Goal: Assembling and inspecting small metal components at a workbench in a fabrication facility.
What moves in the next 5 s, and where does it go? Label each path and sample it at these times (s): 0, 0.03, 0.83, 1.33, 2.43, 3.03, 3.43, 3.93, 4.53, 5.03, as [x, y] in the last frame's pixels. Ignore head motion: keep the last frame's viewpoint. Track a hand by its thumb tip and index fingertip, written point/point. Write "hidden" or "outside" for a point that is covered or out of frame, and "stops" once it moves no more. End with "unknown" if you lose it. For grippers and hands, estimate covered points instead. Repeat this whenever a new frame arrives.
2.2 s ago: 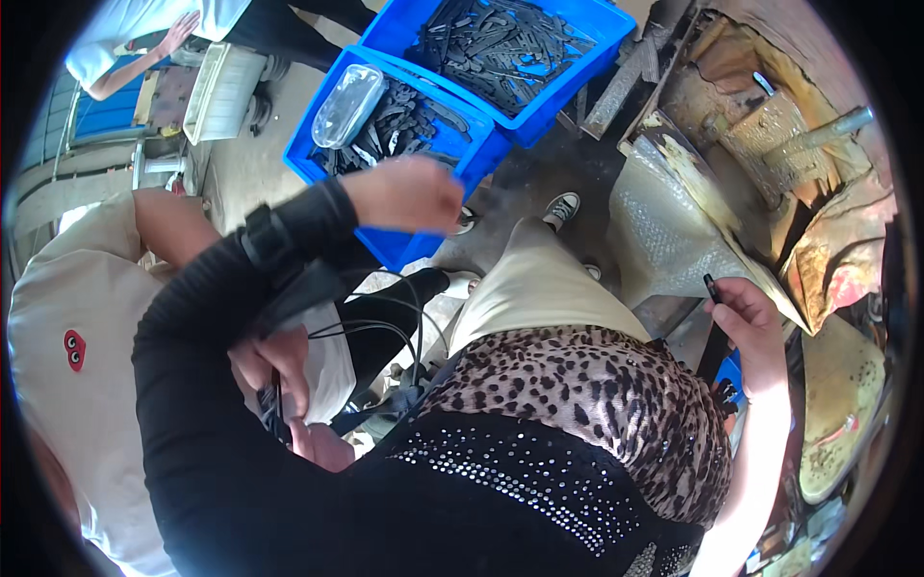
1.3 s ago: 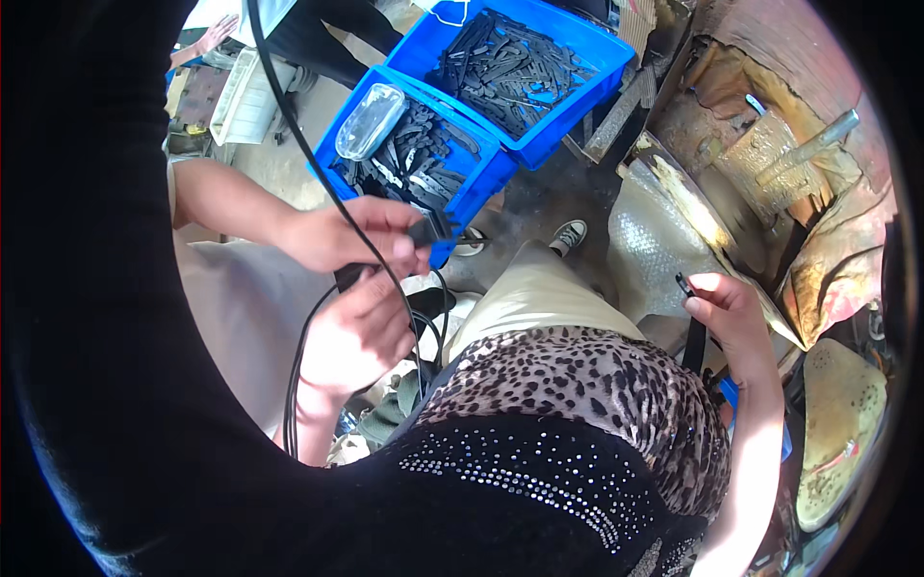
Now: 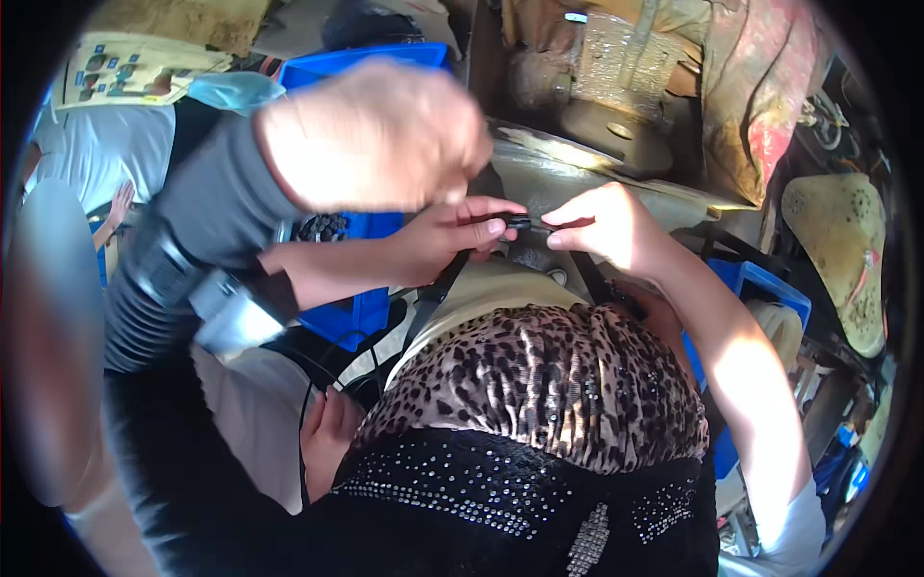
hinged metal clamp fixture with lever handle: [624, 69] [624, 69] [624, 69] [624, 69] [624, 74] [622, 66] [633, 69] [637, 101] [656, 115] [674, 128]
bunch of dark flat metal blanks: hidden hidden hidden hidden outside outside outside [656, 207] [624, 237] [689, 153]
left hand: [467, 221]/[491, 207] [454, 216]/[478, 199] [485, 100]/[495, 83] [476, 112]/[498, 86] outside outside/[521, 1] outside [556, 57]/[568, 37] [556, 92]/[550, 93] [562, 101]/[555, 102]
right hand: [562, 243]/[552, 221] [563, 241]/[553, 219] [583, 238]/[571, 221] [570, 241]/[565, 227] outside outside outside [636, 207]/[649, 189] [616, 241]/[622, 226] [674, 148]/[669, 137]

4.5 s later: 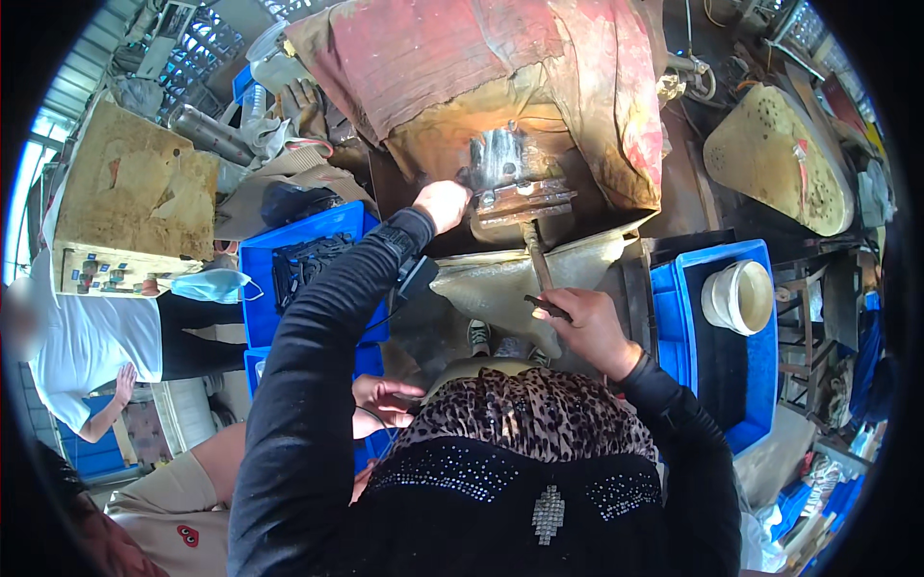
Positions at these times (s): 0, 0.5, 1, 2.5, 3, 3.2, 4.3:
bunch of dark flat metal blanks: [549, 307] [573, 211] [587, 203] [555, 221] [541, 223] [540, 228] [567, 312]
dark flat metal blank: [484, 186] [497, 189] [523, 183] hidden hidden hidden hidden
left hand: [463, 205]/[459, 207] [472, 208]/[467, 211] [504, 194]/[496, 198] [539, 201]/[549, 190] [533, 222]/[542, 205] [536, 222]/[538, 211] [460, 175]/[461, 181]
right hand: [544, 314]/[544, 300] [558, 215]/[553, 207] [584, 175]/[574, 172] [524, 223]/[520, 224] [522, 238]/[521, 235] [522, 243]/[524, 241] [550, 322]/[553, 287]

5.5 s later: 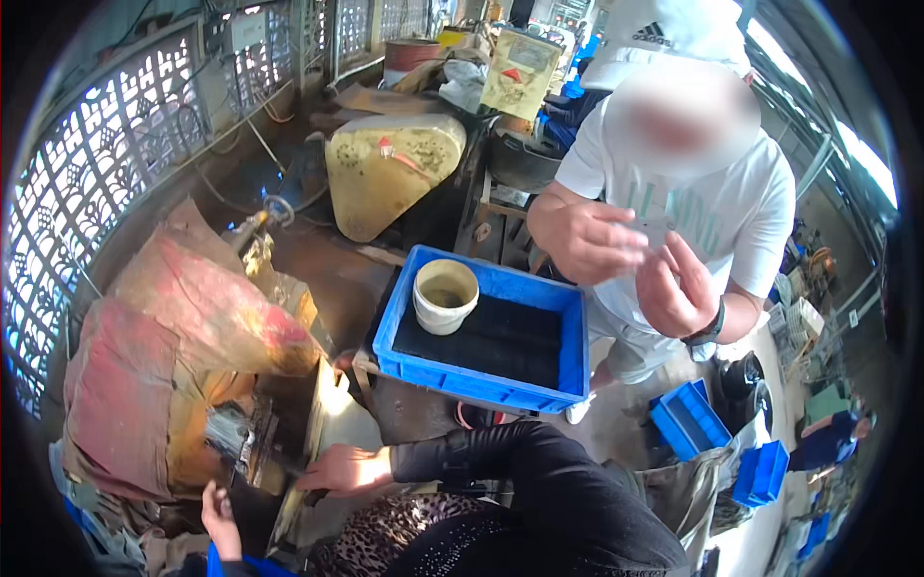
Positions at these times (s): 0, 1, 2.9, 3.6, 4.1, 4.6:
hinged metal clamp fixture with lever handle: [260, 447] [215, 440] [228, 404] stops
bunch of dark flat metal blanks: [300, 472] [136, 391] [295, 328] [376, 386] [399, 404] [336, 411]
left hand: [221, 500]/[210, 482] [215, 520]/[208, 508] unknown
right hand: [326, 500]/[301, 489] [145, 400]/[145, 392] [280, 360]/[280, 339] [375, 408]/[372, 397] [401, 427]/[402, 420] [329, 431]/[322, 409]

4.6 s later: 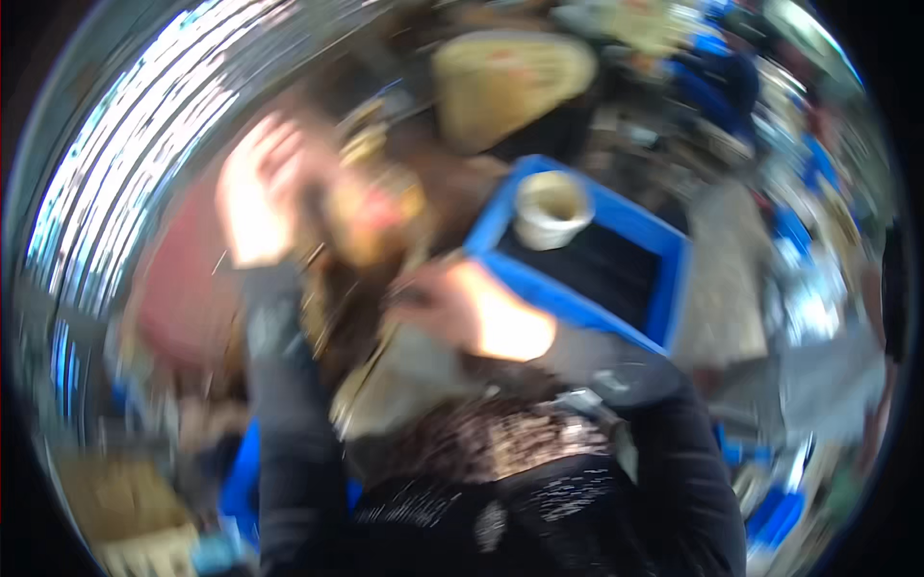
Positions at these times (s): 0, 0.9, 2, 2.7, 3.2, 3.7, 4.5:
hinged metal clamp fixture with lever handle: [306, 296] [306, 296] [306, 296] [306, 296] [312, 301] [311, 303] [324, 327]
bunch of dark flat metal blanks: [414, 297] [317, 384] [272, 472] [284, 391] [225, 248] [216, 251] [310, 304]
left hand: [298, 164]/[293, 127] [203, 254]/[206, 244] [163, 313]/[161, 305] [194, 384]/[195, 377] [296, 394]/[295, 384] [307, 401]/[304, 390] [283, 382]/[269, 366]
right hand: [403, 317]/[400, 294] [311, 411]/[304, 394] [281, 500]/[277, 503] [285, 419]/[275, 410] [219, 262]/[224, 240] [217, 265]/[225, 252] [298, 323]/[300, 312]

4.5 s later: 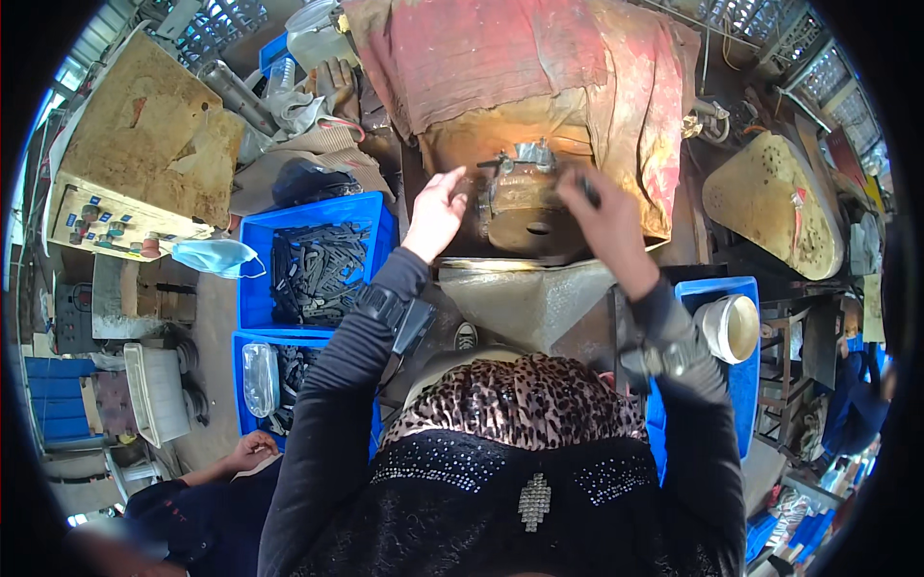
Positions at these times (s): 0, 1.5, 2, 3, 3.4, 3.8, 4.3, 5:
hinged metal clamp fixture with lever handle: [531, 199] [547, 220] stops
bunch of dark flat metal blanks: [588, 189] [597, 246] [625, 226] hidden hidden hidden hidden hidden
left hand: [458, 197]/[462, 173] [559, 265]/[557, 259] [318, 263]/[320, 256] [354, 281]/[356, 285] [344, 266]/[343, 261] [312, 283]/[312, 283] [303, 312]/[299, 302] [293, 323]/[288, 311]
right hand: [562, 188]/[569, 182] [595, 209]/[573, 212] [614, 232]/[600, 234] [603, 248]/[604, 251] [586, 237]/[587, 232] [584, 212]/[598, 236] [574, 213]/[590, 237] [582, 217]/[596, 236]

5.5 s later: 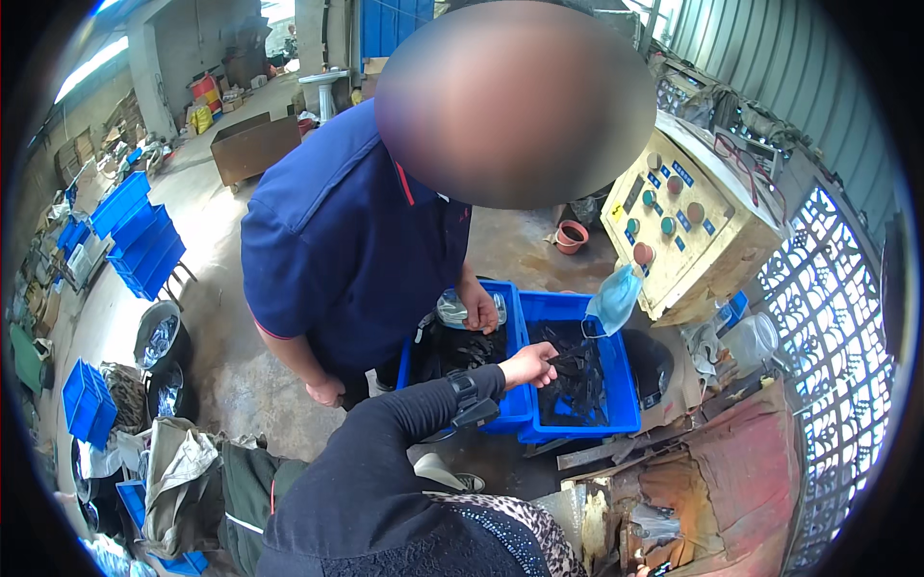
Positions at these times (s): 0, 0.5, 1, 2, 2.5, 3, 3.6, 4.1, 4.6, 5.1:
bunch of dark flat metal blanks: hidden hidden hidden hidden [590, 559] [580, 562] [581, 566] outside outside [576, 573]
dark flat metal blank: [560, 358] [563, 355] [568, 356] [675, 500] [688, 486] [699, 485] [707, 477] [686, 500] [646, 517] [637, 521]
left hand: [548, 368]/[558, 361] [546, 365]/[556, 355] [558, 367]/[567, 359] [662, 490]/[671, 495] [678, 475]/[685, 479] [683, 473]/[693, 479] [694, 466]/[704, 471] [676, 489]/[683, 489] [647, 499]/[651, 508] [635, 501]/[640, 517]
right hand: [646, 567]/outside [646, 570]/outside [633, 569]/outside [568, 573]/[574, 569] [576, 561]/[584, 561] [569, 560]/[577, 559] [571, 563]/[577, 559] [583, 572]/[591, 572] [570, 573]/[580, 573] [570, 574]/[583, 570]

